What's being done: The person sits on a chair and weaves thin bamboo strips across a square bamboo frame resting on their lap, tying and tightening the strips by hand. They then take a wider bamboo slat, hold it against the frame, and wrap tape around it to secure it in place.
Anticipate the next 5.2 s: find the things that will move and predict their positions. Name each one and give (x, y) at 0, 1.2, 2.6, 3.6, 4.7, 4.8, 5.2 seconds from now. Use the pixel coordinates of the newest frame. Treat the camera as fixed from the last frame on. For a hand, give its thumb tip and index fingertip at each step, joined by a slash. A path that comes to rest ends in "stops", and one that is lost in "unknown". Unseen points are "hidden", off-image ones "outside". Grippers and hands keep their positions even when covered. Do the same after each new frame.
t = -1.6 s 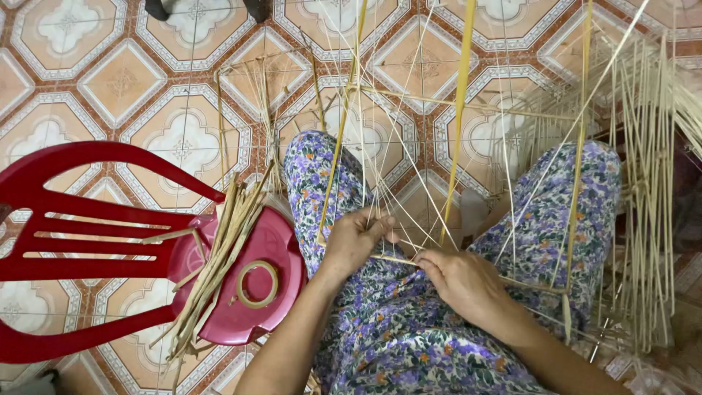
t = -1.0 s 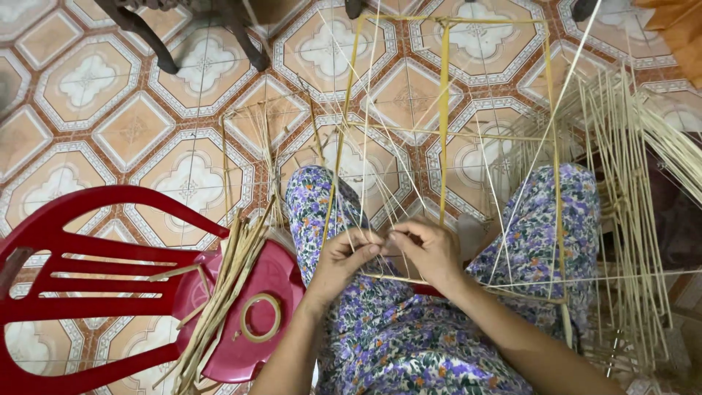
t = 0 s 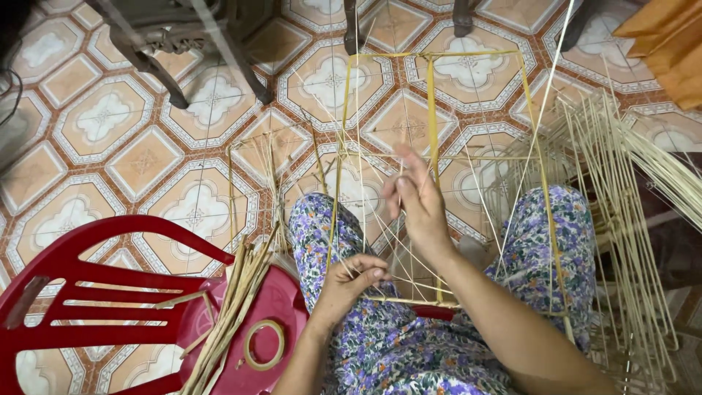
square bamboo frame: (434, 158) (434, 164) (434, 154) (431, 162) (430, 148) stops
bunch of thin pale bamboo strips: (378, 214) (376, 218) (376, 229) (381, 231) (378, 222) stops
left hand: (379, 272)/(385, 264) (390, 281)/(394, 278) (385, 266)/(392, 255) (383, 293)/(391, 264) (392, 268)/(392, 259) stops
right hand: (399, 179)/(396, 148) (410, 127)/(407, 126) (452, 233)/(428, 234) (408, 149)/(414, 138) (444, 221)/(425, 226) (448, 218)/(426, 221) (441, 214)/(418, 212)

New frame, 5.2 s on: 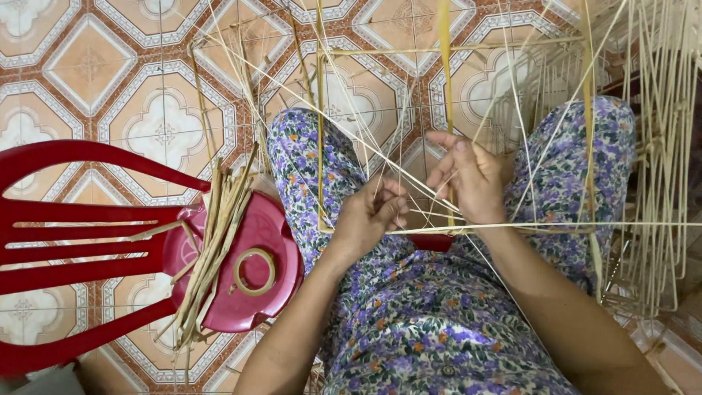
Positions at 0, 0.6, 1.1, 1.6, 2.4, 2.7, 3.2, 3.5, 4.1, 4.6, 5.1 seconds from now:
square bamboo frame: (445, 49) (440, 59) (448, 57) (449, 55) (445, 84) (450, 63) (448, 52) (456, 50) (442, 46) (444, 54) (445, 57)
bunch of thin pale bamboo strips: (382, 156) (377, 162) (383, 156) (377, 156) (417, 147) (431, 150) (446, 155) (454, 156) (467, 154) (454, 141) (458, 136)
left hand: (401, 200)/(403, 194) (428, 224)/(410, 206) (403, 192)/(406, 194) (392, 189)/(398, 187) (426, 186)/(423, 182) (475, 206)/(450, 198) (443, 200)/(444, 200) (450, 198)/(454, 195) (428, 201)/(437, 192) (457, 180)/(464, 162) (457, 181)/(462, 172)
right hand: (461, 139)/(431, 138) (418, 157)/(400, 148) (496, 286)/(482, 271) (433, 189)/(428, 192) (458, 64)/(449, 66) (425, 63)/(417, 60) (535, 212)/(532, 216) (499, 231)/(499, 209) (518, 162)/(513, 161) (554, 198)/(554, 188) (473, 200)/(494, 158)

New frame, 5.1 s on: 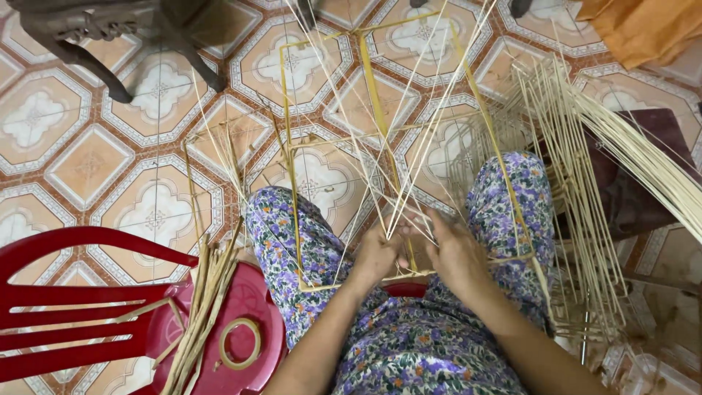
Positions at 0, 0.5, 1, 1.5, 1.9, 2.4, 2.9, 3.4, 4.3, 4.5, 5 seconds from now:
bunch of thin pale bamboo strips: (404, 192) (399, 174) (423, 187) (414, 189) (411, 189) (402, 182) (400, 177) (400, 177) (398, 181) (396, 180) (391, 181)
left hand: (408, 230)/(412, 222) (398, 217)/(411, 216) (439, 233)/(438, 232) (432, 227)/(428, 229) (426, 225)/(431, 223) (421, 208)/(421, 211) (417, 206)/(418, 207) (416, 206)/(416, 206) (414, 205)/(412, 202) stops
right hand: (424, 245)/(435, 207) (433, 175)/(445, 144) (426, 179)/(429, 150) (467, 257)/(475, 235) (489, 224)/(483, 221) (469, 235)/(472, 219) (489, 222)/(491, 211) (534, 222)/(551, 207) (502, 241)/(498, 229) (476, 233)/(475, 224) (438, 235)/(438, 239)

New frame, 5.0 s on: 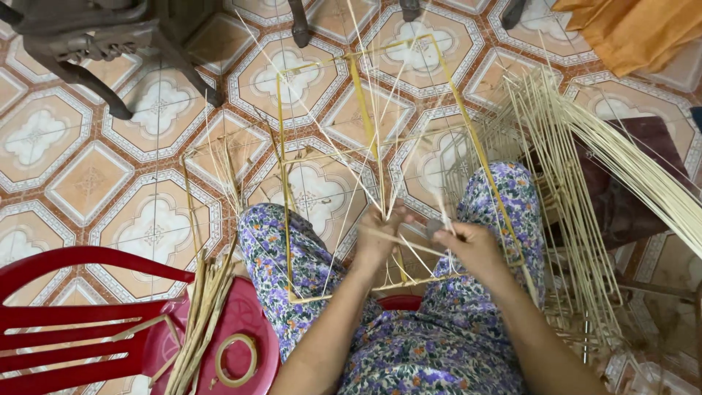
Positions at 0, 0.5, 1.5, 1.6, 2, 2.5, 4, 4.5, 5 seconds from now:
square bamboo frame: (374, 147) (370, 141) (370, 147) (370, 146) (362, 136) (360, 131) (357, 128) (358, 135) (362, 135)
bunch of thin pale bamboo strips: (386, 187) (368, 200) (366, 206) (365, 207) (361, 197) (348, 192) (333, 148) (375, 131) (395, 135)
left hand: (407, 213)/(407, 206) (421, 231)/(414, 220) (400, 219)/(404, 219) (397, 222)/(402, 223) (385, 216)/(389, 219) (363, 206)/(368, 210) (338, 145)/(345, 147) (382, 128)/(389, 134) (402, 136)/(404, 142)
right hand: (433, 240)/(434, 243) (439, 226)/(432, 229) (474, 230)/(473, 232) (473, 229)/(473, 232) (483, 234)/(479, 235) (466, 244)/(465, 243) (448, 252)/(455, 252) (452, 250)/(459, 251) (455, 249)/(461, 255)

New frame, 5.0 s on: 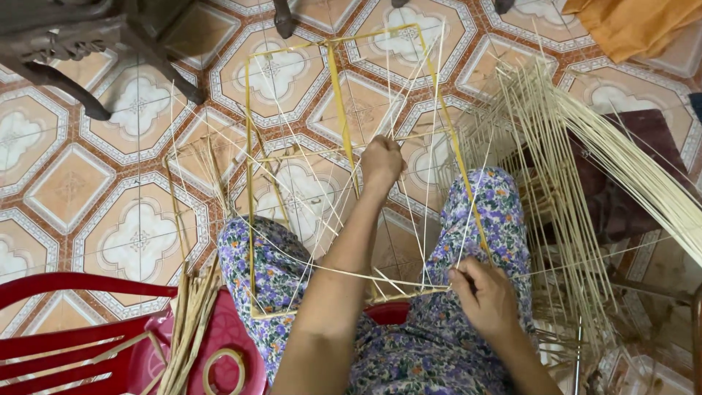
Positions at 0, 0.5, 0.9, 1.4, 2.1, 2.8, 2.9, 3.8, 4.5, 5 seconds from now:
square bamboo frame: (349, 149) (345, 121) (345, 146) (348, 144) (343, 140) (341, 141) (340, 137) (344, 148) (346, 148) (338, 142)
bunch of thin pale bamboo strips: (386, 143) (317, 125) (386, 127) (388, 128) (413, 165) (440, 218) (439, 216) (389, 192) (359, 178) (396, 189)
left hand: (393, 144)/(396, 149) (325, 120)/(331, 127) (396, 123)/(395, 135) (396, 132)/(396, 135) (412, 157)/(427, 162) (445, 241)/(444, 214) (440, 239)/(444, 224) (410, 212)/(414, 207) (411, 210)/(371, 183) (414, 205)/(426, 209)
right hand: (452, 272)/(459, 277) (441, 259)/(451, 267) (441, 281)/(449, 287) (444, 276)/(452, 284) (420, 283)/(434, 274) (441, 269)/(441, 262) (495, 267)/(488, 251) (447, 246)/(454, 251) (413, 109)/(411, 114) (489, 141)/(475, 134)

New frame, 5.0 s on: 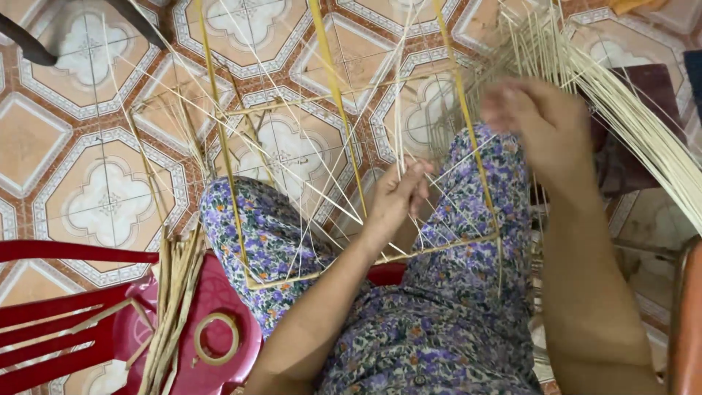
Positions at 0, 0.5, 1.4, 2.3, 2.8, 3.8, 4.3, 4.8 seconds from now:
square bamboo frame: (338, 95) (347, 97) (344, 98) (360, 116) (372, 112) (359, 2) (350, 36) (362, 94)
bunch of thin pale bamboo strips: (400, 148) (401, 143) (349, 157) (350, 142) (379, 109) (362, 38) (354, 23) (364, 61)
left hand: (420, 166)/(431, 170) (427, 163)/(436, 162) (282, 206)/(269, 199) (371, 209)/(341, 168) (397, 225)/(369, 174) (381, 33)/(353, 27) (353, 42)/(330, 1) (376, 60)/(369, 63)
right hand: (510, 92)/(493, 85) (390, 239)/(386, 220) (381, 246)/(371, 203) (331, 165)/(356, 129) (360, 51)/(357, 56) outside unknown

